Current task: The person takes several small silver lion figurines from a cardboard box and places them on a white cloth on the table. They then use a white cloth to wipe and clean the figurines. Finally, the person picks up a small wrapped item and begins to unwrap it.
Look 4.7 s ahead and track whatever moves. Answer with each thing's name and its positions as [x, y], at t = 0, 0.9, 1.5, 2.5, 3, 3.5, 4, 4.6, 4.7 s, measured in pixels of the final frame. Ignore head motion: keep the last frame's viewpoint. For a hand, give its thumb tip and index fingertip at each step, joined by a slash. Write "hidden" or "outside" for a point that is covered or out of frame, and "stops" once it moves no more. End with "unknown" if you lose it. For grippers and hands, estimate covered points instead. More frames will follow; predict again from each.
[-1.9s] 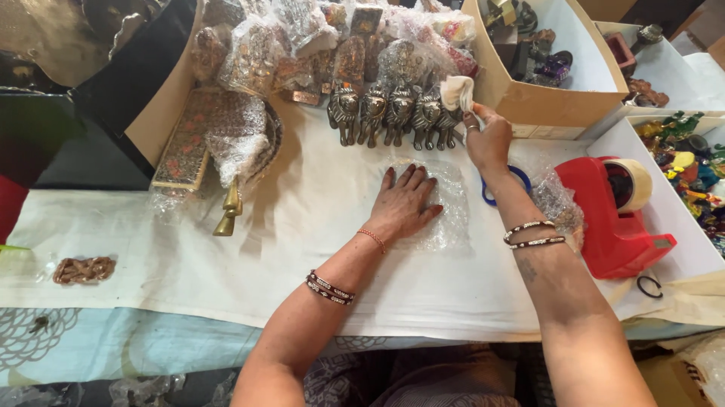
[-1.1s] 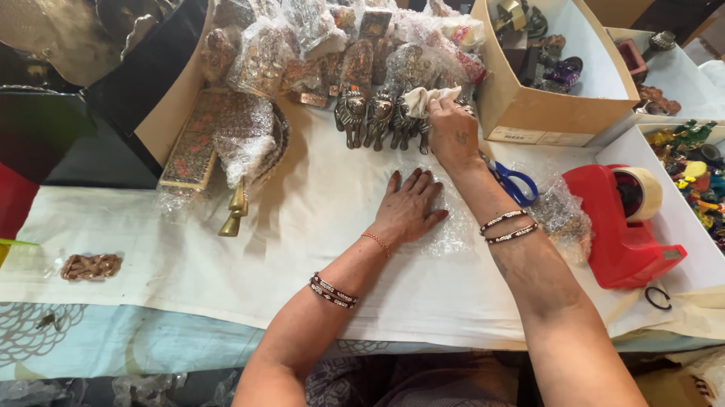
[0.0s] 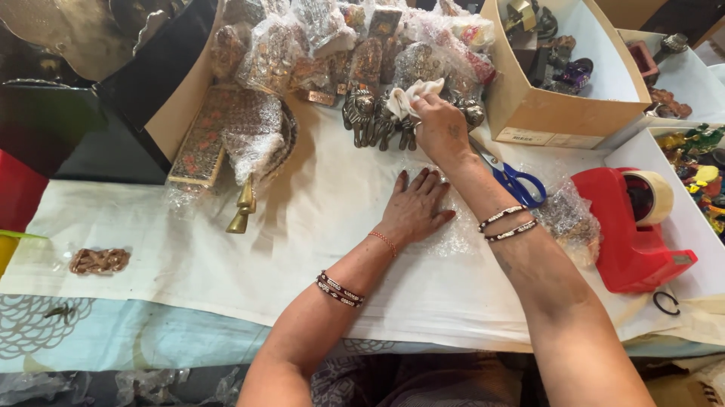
white wiping cloth: [410, 97] [387, 95] [353, 91] [447, 173] [482, 153] [496, 154] [484, 162] [517, 169] [517, 169]
left hand: [452, 214]/[444, 181] [449, 212]/[448, 177] [455, 209]/[452, 175] [453, 218]/[449, 186] [426, 192]/[429, 172] [444, 182]/[443, 158] [446, 210]/[442, 180] stops
right hand: [424, 116]/[413, 103] [392, 118]/[381, 101] [368, 109]/[350, 89] [463, 193]/[447, 176] [487, 174]/[482, 149] [491, 178]/[484, 156] [497, 176]/[491, 157] [560, 177]/[572, 156] [656, 170]/[662, 155]

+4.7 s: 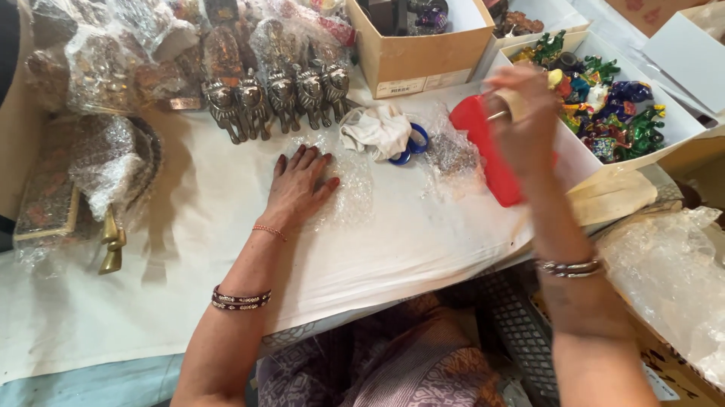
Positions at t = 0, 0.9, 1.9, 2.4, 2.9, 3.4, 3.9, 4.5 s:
white wiping cloth: [376, 130] [376, 130] [376, 130] [400, 113] [416, 124] stops
clear bubble wrap sheet: [338, 181] [338, 181] [338, 181] [338, 181] [322, 201] [322, 199] [323, 193] [328, 200]
small multicoloured painted figurine: hidden [636, 116] [341, 168] [322, 175] [315, 176] [316, 178] [325, 156] [331, 190]
left hand: [336, 183]/[327, 156] [338, 183]/[329, 157] [297, 148]/[308, 138] [329, 177]/[315, 150] [300, 162]/[298, 144] [295, 162]/[295, 144] [296, 168]/[296, 146] [301, 166]/[293, 143]
right hand: [489, 97]/[490, 82] [661, 105]/[664, 96] [350, 145]/[343, 135] [372, 132]/[376, 126] [323, 159]/[322, 148] [317, 193]/[310, 165] [329, 164]/[333, 142] [330, 193]/[323, 179]

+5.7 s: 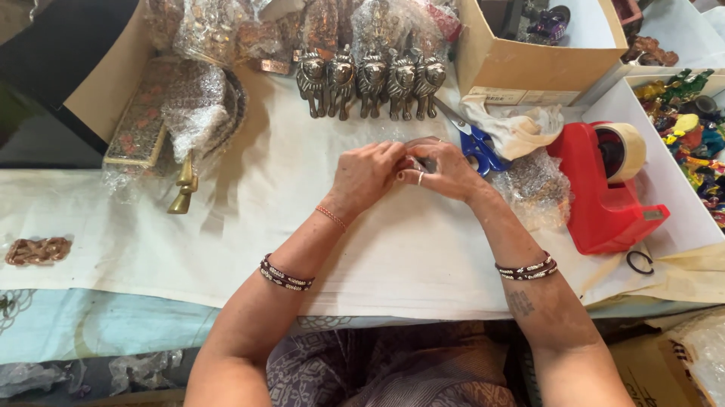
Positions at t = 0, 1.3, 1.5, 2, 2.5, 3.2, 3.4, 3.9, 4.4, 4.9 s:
left hand: [406, 164]/[401, 152] [383, 153]/[386, 140] [398, 164]/[398, 151] [397, 174]/[397, 151] [398, 148]/[390, 144] [383, 158]/[395, 146] [395, 179]/[396, 152] [394, 166]/[386, 153] [390, 154]/[374, 153] [392, 153]/[393, 153]
right hand: [404, 175]/[402, 158] [403, 181]/[399, 157] [407, 184]/[401, 152] [408, 176]/[402, 150] [410, 146]/[413, 145] [409, 151]/[409, 145] [409, 158]/[411, 146] [410, 162]/[411, 148] [414, 151]/[417, 148] [415, 150]/[420, 148]

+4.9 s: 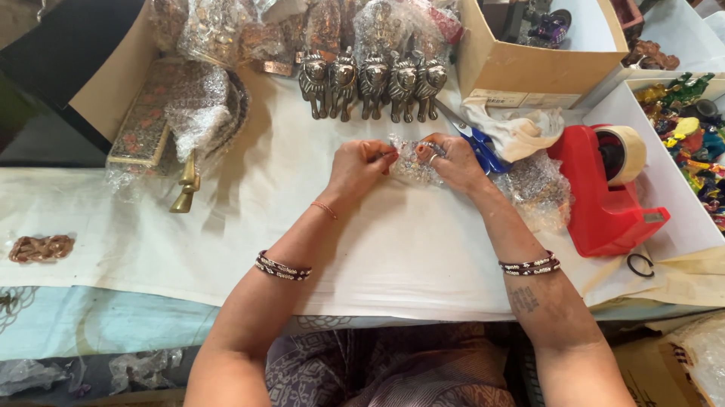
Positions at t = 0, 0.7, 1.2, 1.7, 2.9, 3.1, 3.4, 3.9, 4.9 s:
clear bubble wrap sheet: [411, 162] [412, 149] [402, 140] [390, 142] [397, 158] [398, 155] [401, 147] [404, 148] [410, 147]
small multicoloured painted figurine: [411, 163] [412, 150] [402, 141] [390, 144] [397, 159] [398, 156] [402, 148] [404, 148] [410, 147]
left hand: [392, 154]/[394, 153] [399, 150]/[401, 135] [388, 140]/[387, 127] [395, 145]/[382, 133] [392, 173]/[390, 130] [388, 169]/[391, 128] [397, 160]/[393, 135] [399, 156]/[397, 149] [390, 137]/[392, 122]
right hand: [415, 150]/[420, 149] [434, 126]/[425, 129] [421, 140]/[421, 135] [413, 151]/[409, 141] [400, 178]/[397, 144] [401, 180]/[399, 143] [408, 163]/[404, 137] [411, 147]/[407, 134] [417, 147]/[414, 135]

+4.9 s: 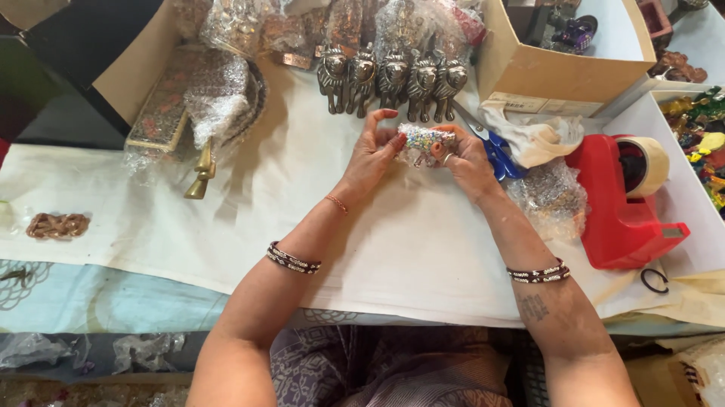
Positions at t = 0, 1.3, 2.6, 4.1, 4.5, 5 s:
clear bubble wrap sheet: [425, 146] [426, 148] [426, 147] [421, 148] [409, 128] [299, 38]
small multicoloured painted figurine: [425, 146] [426, 148] [426, 147] [421, 148] [409, 128] [299, 38]
left hand: [405, 135]/[408, 120] [416, 152]/[414, 141] [416, 148]/[416, 136] [406, 139]/[408, 135] [396, 123]/[396, 115] [297, 43]/[289, 39]

